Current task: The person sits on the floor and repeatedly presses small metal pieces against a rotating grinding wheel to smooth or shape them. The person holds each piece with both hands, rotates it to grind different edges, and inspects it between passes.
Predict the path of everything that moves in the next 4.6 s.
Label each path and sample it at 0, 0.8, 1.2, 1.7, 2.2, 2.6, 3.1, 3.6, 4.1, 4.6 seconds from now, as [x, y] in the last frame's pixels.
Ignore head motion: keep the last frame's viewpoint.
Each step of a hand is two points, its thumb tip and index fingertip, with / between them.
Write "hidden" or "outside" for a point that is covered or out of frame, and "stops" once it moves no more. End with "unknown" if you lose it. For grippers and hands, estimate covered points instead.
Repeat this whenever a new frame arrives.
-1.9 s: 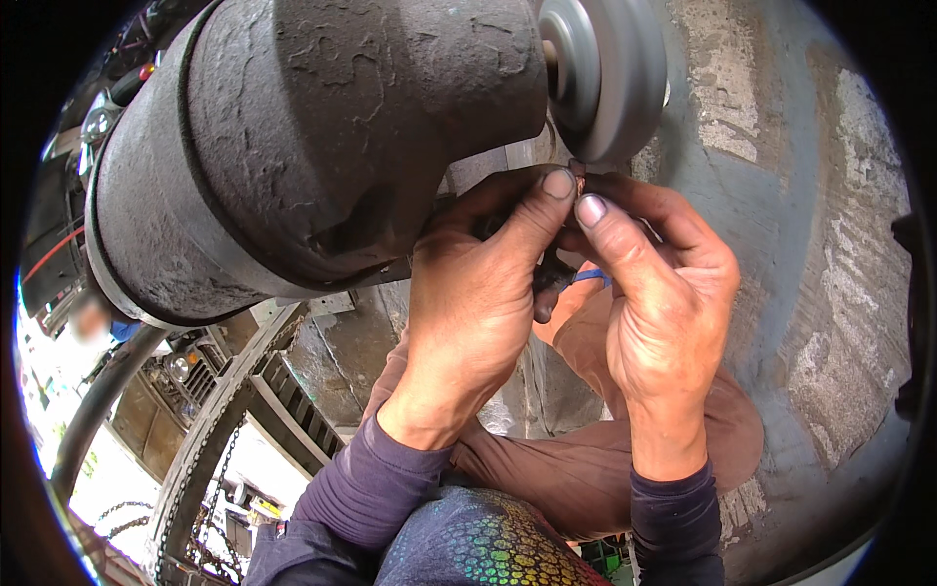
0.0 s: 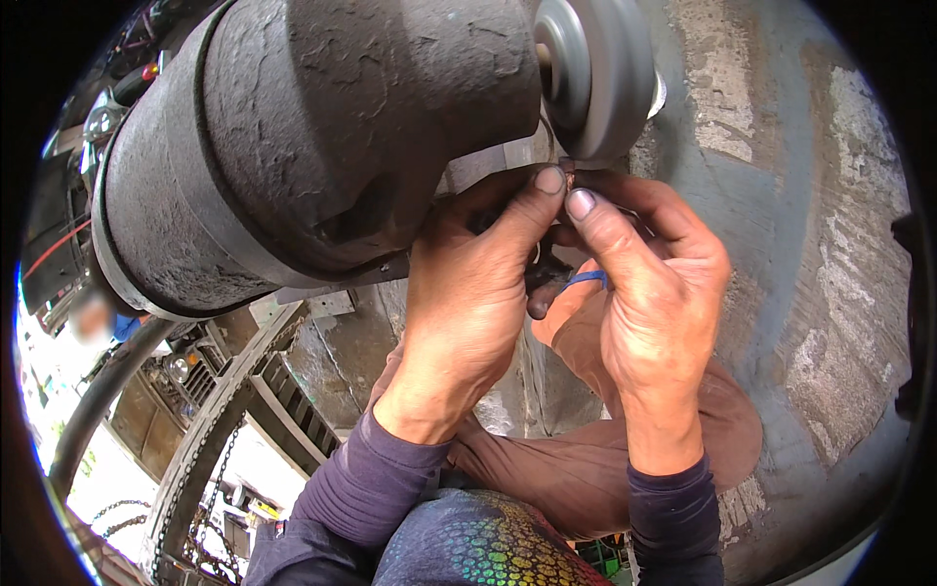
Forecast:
left hand: [552, 174]/[572, 184] [563, 167]/[580, 181] [567, 168]/[580, 180] [564, 165]/[582, 180] [555, 165]/[577, 177] [550, 164]/[572, 184] [555, 165]/[569, 168] [565, 161]/[578, 165] stops

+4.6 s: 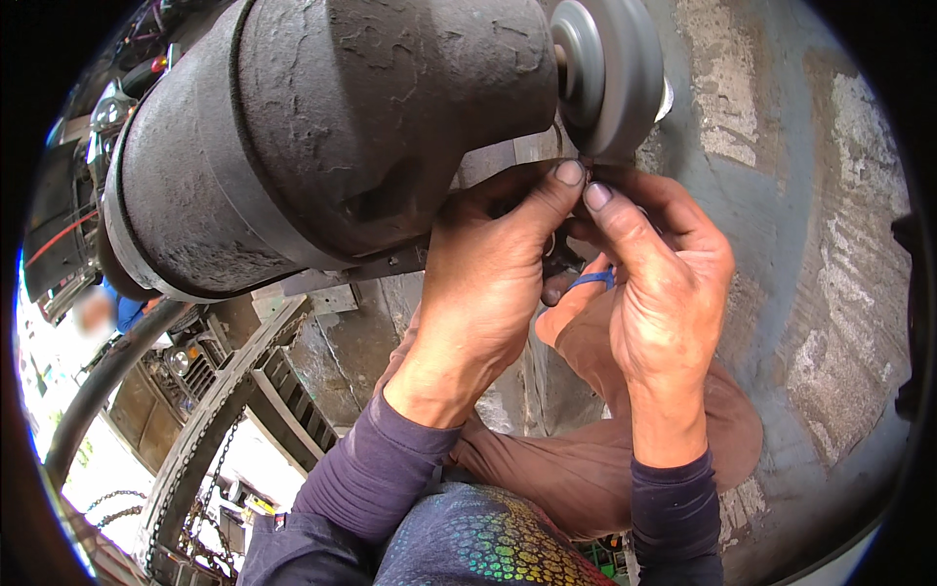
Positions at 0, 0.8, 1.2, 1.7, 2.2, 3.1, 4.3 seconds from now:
black round brush holder: [559, 256] [552, 256] [556, 256] [563, 257] [499, 307] [449, 366] [454, 361]
small carbon brush with copper lead: [587, 163] [576, 160] [582, 161] [592, 167] [549, 238] [471, 365] [480, 363]
left hand: [579, 165]/[587, 172] [565, 168]/[578, 173] [571, 165]/[583, 170] [586, 166]/[592, 176] [534, 246]/[541, 249] [456, 319]/[474, 315] [456, 374]/[494, 321]
right hand: [596, 192]/[596, 174] [593, 193]/[586, 179] [593, 191]/[591, 176] [605, 189]/[603, 171] [560, 266]/[562, 237] [498, 372]/[517, 359] [507, 373]/[511, 371]

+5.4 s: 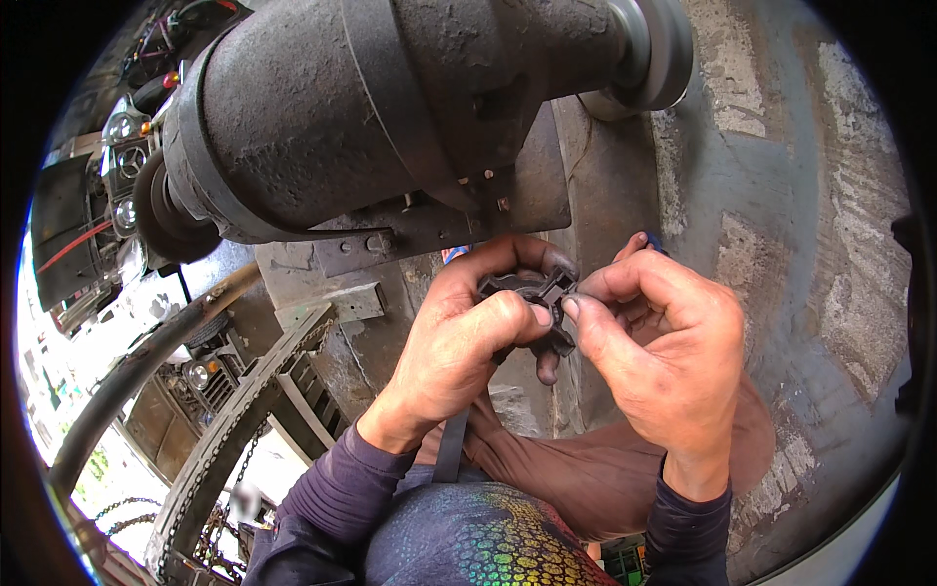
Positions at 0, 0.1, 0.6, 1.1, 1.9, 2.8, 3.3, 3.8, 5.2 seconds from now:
black round brush holder: [530, 308] [529, 307] [525, 312] [441, 305] [441, 312] [386, 347] [454, 331] [544, 301] [630, 242]
small carbon brush with copper lead: [559, 305] [559, 304] [553, 307] [549, 216] [504, 208] hidden hidden hidden hidden
small carbon brush with copper lead: [502, 204] [502, 204] [502, 204] [502, 204] hidden [438, 269] [493, 298] [623, 257] [653, 164]
left hand: [536, 310]/[562, 273] [532, 306]/[563, 270] [508, 282]/[554, 266] [420, 274]/[448, 264] [417, 281]/[462, 259] [357, 320]/[424, 257] [429, 285]/[483, 253] [608, 279]/[596, 228] [641, 177]/[632, 174]
right hand: [587, 303]/[598, 303] [585, 303]/[597, 304] [574, 309]/[584, 303] [551, 218]/[557, 212] [508, 213]/[515, 197] [470, 274]/[463, 247] [510, 305]/[514, 288] [652, 228]/[633, 238] [667, 182]/[652, 164]

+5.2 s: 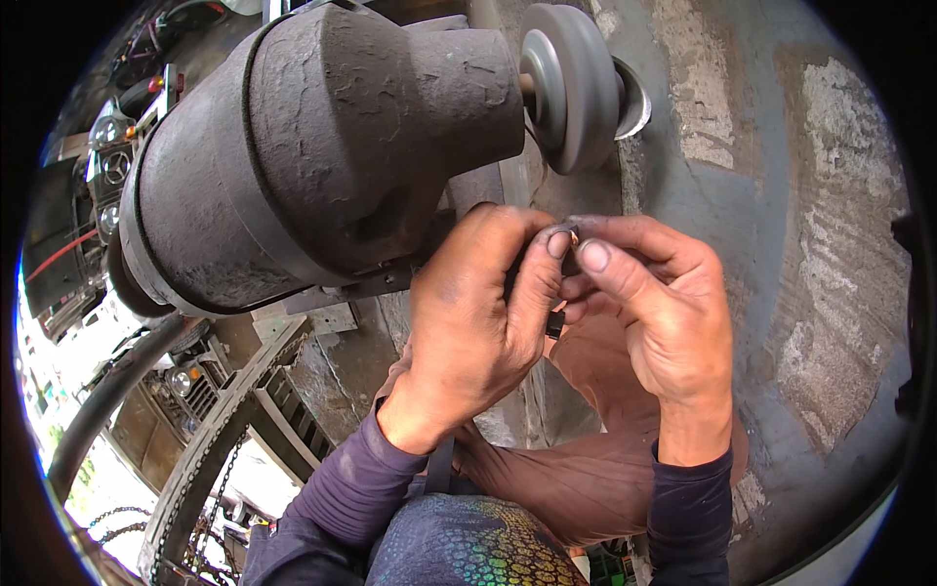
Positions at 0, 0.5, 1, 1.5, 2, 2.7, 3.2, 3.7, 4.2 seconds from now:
black round brush holder: [548, 311] [545, 301] [555, 283] stops
small carbon brush with copper lead: [571, 234] [568, 210] [566, 183] [567, 181] [568, 180] [569, 179] [565, 181] [555, 181] [556, 181]
left hand: [563, 243]/[556, 238] [556, 220]/[557, 215] [556, 196]/[558, 198] [553, 192]/[555, 192] [556, 190]/[558, 193] [554, 189]/[557, 189] [551, 189]/[552, 192] stops
right hand: [591, 248]/[581, 224] [584, 219]/[575, 207] [588, 200]/[575, 187] [591, 199]/[573, 180] [592, 200]/[572, 180] [594, 197]/[575, 178] [587, 196]/[570, 178] stops

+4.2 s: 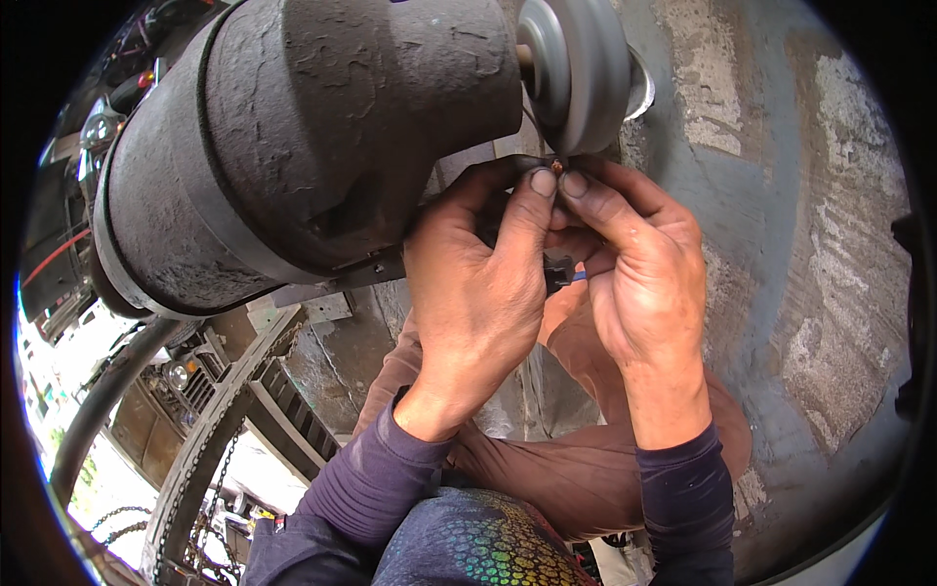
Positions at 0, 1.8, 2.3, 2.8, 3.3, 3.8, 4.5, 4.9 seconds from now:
black round brush holder: [555, 271] [557, 277] [552, 272] [558, 269] [561, 269] [558, 270] [532, 306] [508, 299]
small carbon brush with copper lead: [556, 163] [558, 169] [551, 162] [559, 161] [567, 161] [561, 161] [545, 198] [553, 226]
left hand: [549, 173]/[552, 181] [549, 179]/[552, 186] [544, 175]/[550, 179] [550, 171]/[553, 177] [551, 170]/[557, 172] [549, 170]/[552, 178] [532, 206]/[535, 204] [550, 247]/[540, 229]
right hand: [584, 176]/[566, 160] [585, 185]/[564, 164] [578, 176]/[558, 159] [588, 177]/[567, 158] [594, 177]/[574, 157] [586, 176]/[567, 156] [570, 206]/[556, 189] [584, 223]/[577, 201]

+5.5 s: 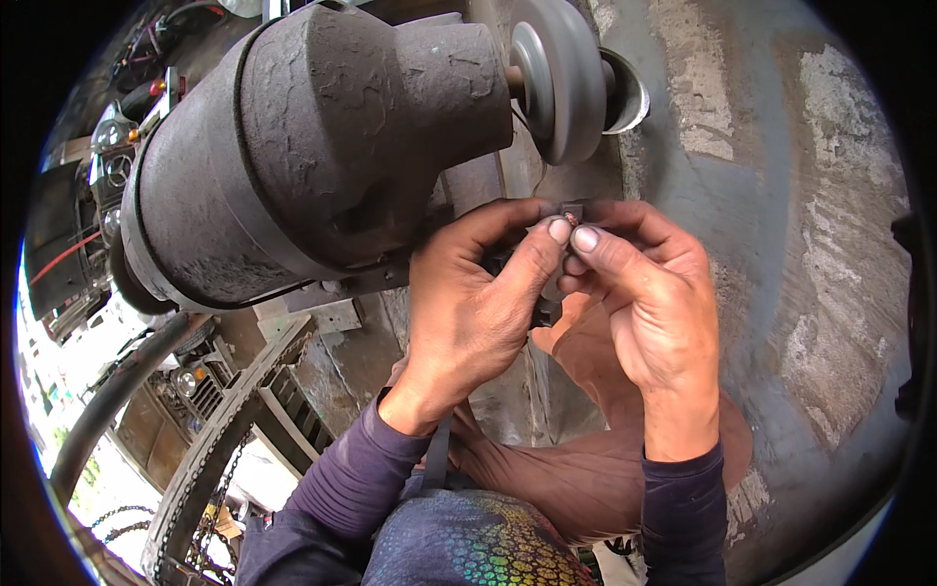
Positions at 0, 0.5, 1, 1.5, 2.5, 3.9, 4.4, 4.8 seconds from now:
black round brush holder: [542, 300] [525, 288] [502, 313] [502, 322] [503, 338] [483, 326] [527, 306] [534, 277]
small carbon brush with copper lead: [571, 214] [557, 210] [575, 268] [539, 308] [535, 320] [552, 262] [557, 232] [564, 206]
left hand: [562, 226]/[561, 219] [554, 225]/[550, 225] [499, 226]/[521, 248] [497, 277]/[523, 254] [524, 325]/[537, 254] [524, 286]/[528, 254] [550, 243]/[552, 240] [547, 209]/[549, 214]
right hand: [587, 229]/[581, 210] [581, 242]/[581, 220] [599, 288]/[620, 248] [558, 336]/[592, 299] [566, 359]/[573, 321] [565, 282]/[584, 298] [565, 251]/[568, 255] [574, 220]/[563, 214]

